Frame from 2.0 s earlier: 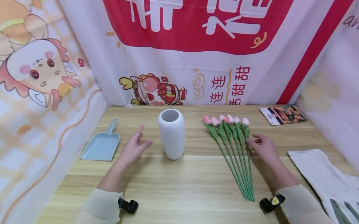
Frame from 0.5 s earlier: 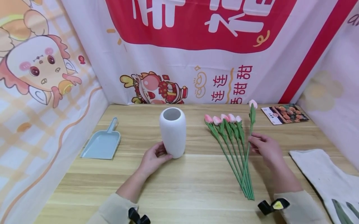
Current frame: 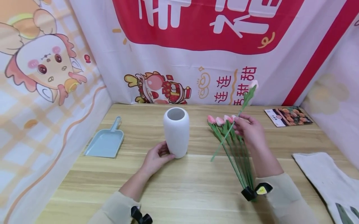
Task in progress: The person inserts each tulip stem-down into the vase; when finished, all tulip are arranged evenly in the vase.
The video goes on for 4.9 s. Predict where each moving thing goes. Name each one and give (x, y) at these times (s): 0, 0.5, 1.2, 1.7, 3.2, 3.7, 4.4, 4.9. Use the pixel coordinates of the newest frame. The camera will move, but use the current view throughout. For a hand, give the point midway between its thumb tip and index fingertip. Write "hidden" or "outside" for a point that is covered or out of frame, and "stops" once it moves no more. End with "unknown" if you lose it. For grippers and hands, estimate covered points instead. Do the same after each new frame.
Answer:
pale pink tulip: (238, 116) (228, 93) (229, 87) (222, 80) (163, 101) stops
right hand: (233, 116) (222, 95) (218, 89) (208, 89) (180, 106) (213, 110) (245, 134) (245, 147)

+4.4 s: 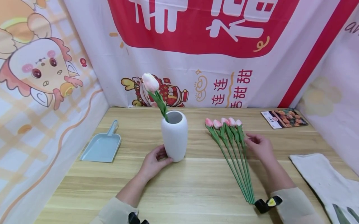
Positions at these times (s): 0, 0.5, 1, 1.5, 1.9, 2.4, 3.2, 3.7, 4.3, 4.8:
pale pink tulip: (242, 144) (242, 144) (243, 144) (248, 143) (253, 137) (251, 129) (247, 110) (245, 95) (226, 88) (216, 82)
right hand: (242, 136) (243, 149) (241, 153) (245, 150) (248, 143) (244, 133) (237, 113) (234, 97) (215, 93) (201, 94)

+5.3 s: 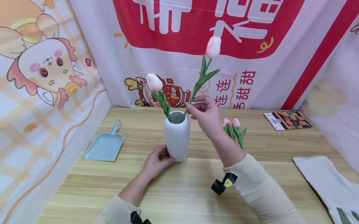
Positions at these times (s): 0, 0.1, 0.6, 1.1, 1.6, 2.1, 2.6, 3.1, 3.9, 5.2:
pale pink tulip: (198, 86) (195, 86) (182, 96) (177, 104) stops
pink tulip: (241, 142) (241, 142) (241, 142) (241, 142) (241, 142) (241, 142) (241, 142) (241, 142) (245, 145) (258, 130)
right hand: (187, 104) (185, 105) (180, 111) (181, 110) (207, 112) (233, 126) (241, 142) (240, 150) (240, 151) (246, 137)

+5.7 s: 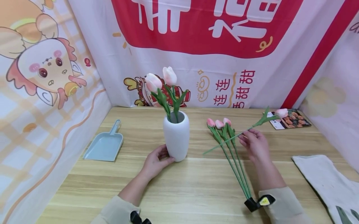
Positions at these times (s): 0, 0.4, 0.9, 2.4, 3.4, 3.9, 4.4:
pink tulip: (256, 125) (258, 113) (258, 98) (208, 85) (179, 100) stops
right hand: (243, 130) (241, 118) (239, 102) (194, 100) (181, 109) (190, 107) (219, 117)

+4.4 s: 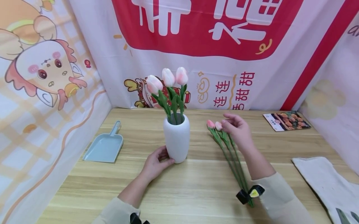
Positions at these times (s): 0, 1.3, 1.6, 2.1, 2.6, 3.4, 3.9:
deep pink tulip: (233, 143) (233, 143) (234, 144) (236, 144) (242, 137) (245, 122) (248, 106)
right hand: (219, 118) (232, 151) (232, 151) (235, 151) (238, 142) (235, 128) (234, 112)

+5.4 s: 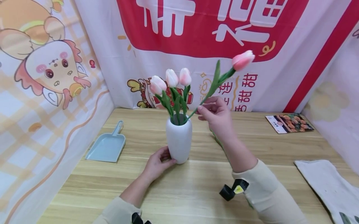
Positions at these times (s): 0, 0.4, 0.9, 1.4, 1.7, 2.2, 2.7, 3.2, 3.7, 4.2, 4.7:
deep pink tulip: (211, 91) (197, 95) (191, 97) (189, 108) stops
pink tulip: (230, 145) (230, 145) (230, 145) (230, 145) (230, 145) (230, 145) (230, 145) (230, 145) (230, 145) (239, 140) (245, 129)
right hand: (198, 104) (188, 112) (186, 115) (189, 112) (204, 113) (223, 131) (229, 146) (229, 153) (230, 154) (236, 146) (238, 136)

